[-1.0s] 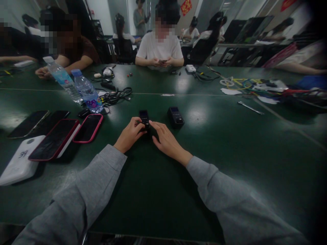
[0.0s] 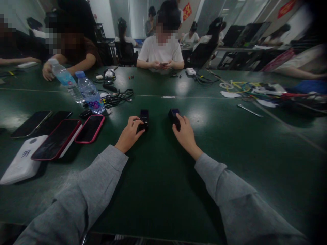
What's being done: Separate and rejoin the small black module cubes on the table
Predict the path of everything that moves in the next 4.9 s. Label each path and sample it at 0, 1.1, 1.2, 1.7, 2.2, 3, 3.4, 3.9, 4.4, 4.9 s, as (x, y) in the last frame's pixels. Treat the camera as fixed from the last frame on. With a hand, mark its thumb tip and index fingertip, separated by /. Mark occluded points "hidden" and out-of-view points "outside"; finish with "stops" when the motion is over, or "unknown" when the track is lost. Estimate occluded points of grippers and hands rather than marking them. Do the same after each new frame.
black module shell: (144, 120) (147, 113) (142, 111) (137, 118) stops
black module shell: (175, 118) (188, 114) (182, 116) (166, 119) stops
left hand: (143, 130)/(142, 123) (154, 123)/(145, 108) (149, 122)/(139, 106) (142, 127)/(136, 114) (139, 126)/(140, 114) (139, 127)/(144, 119) (135, 127)/(139, 117) (137, 126)/(140, 118) (141, 129)/(147, 123) (143, 130)/(149, 123)
right hand: (175, 124)/(178, 114) (182, 124)/(189, 110) (177, 125)/(183, 110) (163, 125)/(168, 115) (165, 129)/(167, 119) (165, 129)/(166, 119) (166, 129)/(166, 119) (166, 129)/(166, 118) (187, 127)/(190, 118) (183, 127)/(182, 120)

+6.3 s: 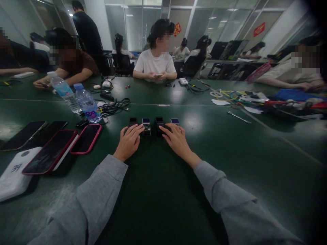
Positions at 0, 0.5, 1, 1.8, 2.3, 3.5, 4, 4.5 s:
circuit module with small screen: (175, 125) (175, 125) (175, 126) (173, 125) (173, 125) (190, 128) hidden hidden
left hand: (138, 136)/(145, 128) (127, 129)/(127, 124) (130, 130)/(129, 125) stops
right hand: (166, 135)/(161, 127) (170, 131)/(172, 122) (174, 131)/(173, 122) (172, 134)/(173, 123) (172, 133)/(173, 123) (188, 132)/(194, 122) unknown

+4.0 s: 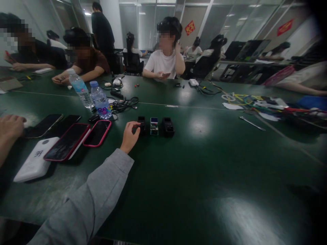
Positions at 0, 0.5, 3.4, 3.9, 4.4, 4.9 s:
black module shell: (168, 127) (168, 127) (249, 171) (172, 126) stops
left hand: (139, 129)/(140, 125) (139, 129)/(141, 125) (137, 127)/(139, 125) (139, 128)/(140, 126) (142, 130)/(145, 129) (148, 135)/(151, 134)

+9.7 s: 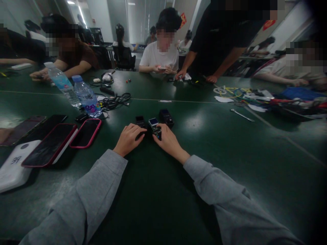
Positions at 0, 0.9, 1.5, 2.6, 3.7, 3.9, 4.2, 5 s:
black module shell: (141, 124) (140, 124) (141, 126) (141, 126) (204, 161) (196, 157) (185, 151) (162, 137)
circuit module with small screen: (155, 127) (156, 126) (247, 154) hidden hidden hidden hidden hidden
left hand: (143, 135)/(146, 131) (141, 135)/(145, 131) (142, 134)/(146, 131) (134, 129)/(134, 120) (133, 126)/(125, 132) (134, 127)/(125, 132) (134, 127)/(125, 132) (135, 126)/(130, 130)
right hand: (155, 135)/(157, 127) (155, 133)/(159, 124) (233, 157)/(239, 147) (232, 153)/(240, 135) (197, 171)/(194, 156) unknown

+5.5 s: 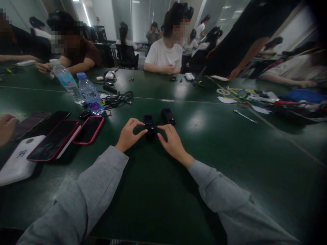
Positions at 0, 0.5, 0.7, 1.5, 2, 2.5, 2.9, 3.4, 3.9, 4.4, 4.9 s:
black module shell: (150, 126) (149, 125) (149, 125) (149, 125) (148, 125) (148, 125) (150, 126) (149, 125) (147, 123) (148, 120) (147, 119)
left hand: (146, 131)/(144, 126) (149, 136)/(149, 132) (149, 136)/(149, 132) (149, 136)/(147, 132) (150, 136)/(147, 133) (150, 136)/(147, 133) (152, 140)/(149, 135) (149, 136)/(146, 131) (146, 133)/(144, 128) (150, 130)/(147, 127) (148, 128)/(146, 124)
right hand: (160, 134)/(157, 127) (157, 139)/(152, 132) (156, 140)/(152, 132) (155, 141)/(151, 132) (155, 142)/(151, 133) (155, 142)/(151, 130) (156, 141)/(151, 127) (155, 139)/(152, 124) (167, 129)/(168, 118) (167, 125)/(170, 115) (170, 126)/(173, 116)

